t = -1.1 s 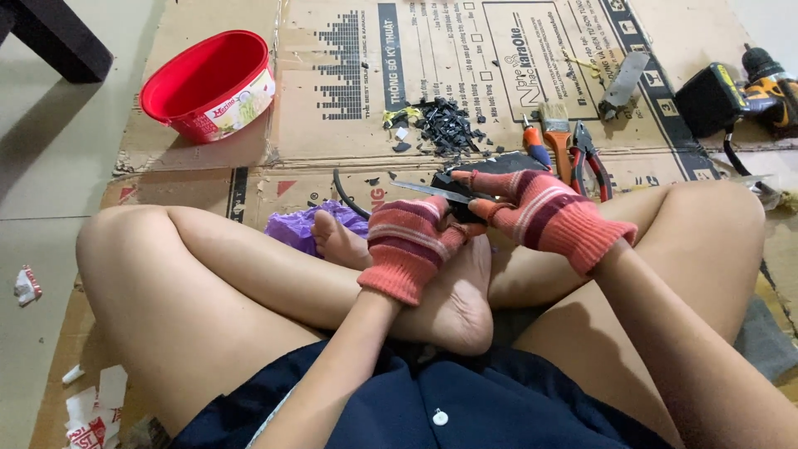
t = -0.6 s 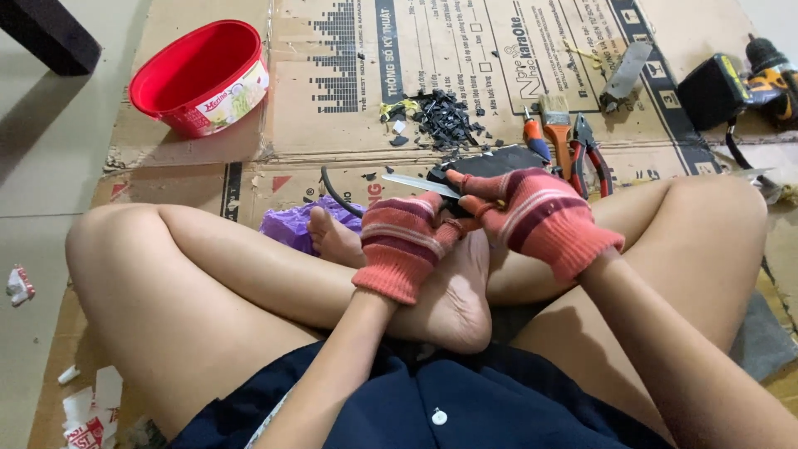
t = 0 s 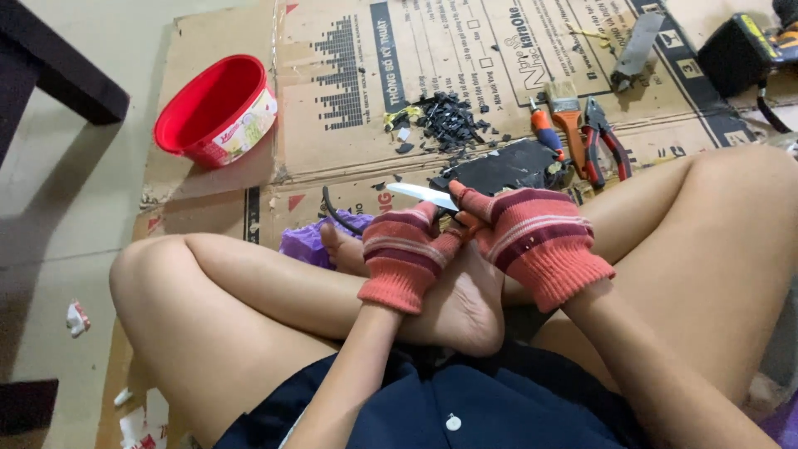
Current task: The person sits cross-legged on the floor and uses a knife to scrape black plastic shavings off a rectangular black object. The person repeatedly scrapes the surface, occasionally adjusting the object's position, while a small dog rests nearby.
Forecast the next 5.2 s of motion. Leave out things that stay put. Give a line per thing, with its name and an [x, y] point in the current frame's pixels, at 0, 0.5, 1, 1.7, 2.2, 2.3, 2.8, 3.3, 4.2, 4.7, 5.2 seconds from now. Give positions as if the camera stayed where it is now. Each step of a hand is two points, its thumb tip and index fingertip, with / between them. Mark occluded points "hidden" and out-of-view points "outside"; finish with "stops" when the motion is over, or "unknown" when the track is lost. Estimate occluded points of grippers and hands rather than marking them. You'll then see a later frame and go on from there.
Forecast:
knife with thin steel blade: [441, 200] [441, 197] [444, 99] [447, 202] [456, 206] [453, 206] [441, 202] [440, 203] [442, 201] [445, 203] [446, 152]
rectangular black plastic device with cord: [496, 176] [494, 173] [487, 191] [503, 173] [493, 179] [492, 175] [497, 174] [502, 177] [501, 169] [503, 171] [481, 192]
left hand: [459, 232]/[439, 228] [460, 232]/[439, 232] [473, 237]/[455, 232] [471, 229]/[456, 221] [484, 232]/[468, 227] [474, 234]/[464, 229] [464, 230]/[458, 226] [468, 229]/[460, 225] [479, 240]/[466, 237] stops
right hand: [475, 231]/[454, 196] [465, 205]/[457, 188] [464, 106]/[466, 104] [469, 211]/[451, 191] [476, 207]/[455, 188] [474, 212]/[455, 194] [461, 214]/[450, 200] [461, 226]/[454, 197] [469, 213]/[458, 198] [475, 228]/[467, 201] [471, 169]/[468, 151]

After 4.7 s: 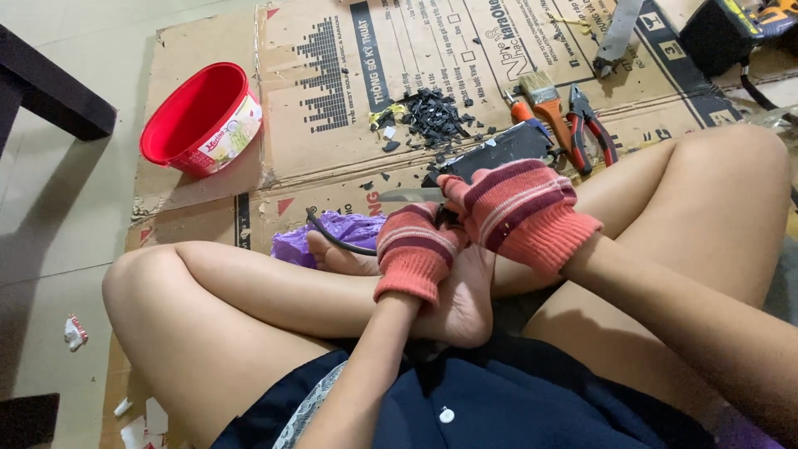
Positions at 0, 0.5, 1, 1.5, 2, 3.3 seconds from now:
knife with thin steel blade: [431, 195] [430, 142] [445, 140] [451, 213] [452, 209] [448, 204]
rectangular black plastic device with cord: [489, 158] [468, 182] [468, 180] [484, 171] stops
left hand: [469, 228]/[456, 226] [469, 225]/[453, 225] [466, 228]/[452, 222] [453, 223]/[444, 222] [448, 220]/[438, 221] [449, 225]/[440, 230]
right hand: [462, 218]/[453, 191] [456, 159]/[452, 140] [459, 155]/[453, 142] [472, 230]/[464, 196] [474, 233]/[475, 188] [465, 229]/[459, 206]

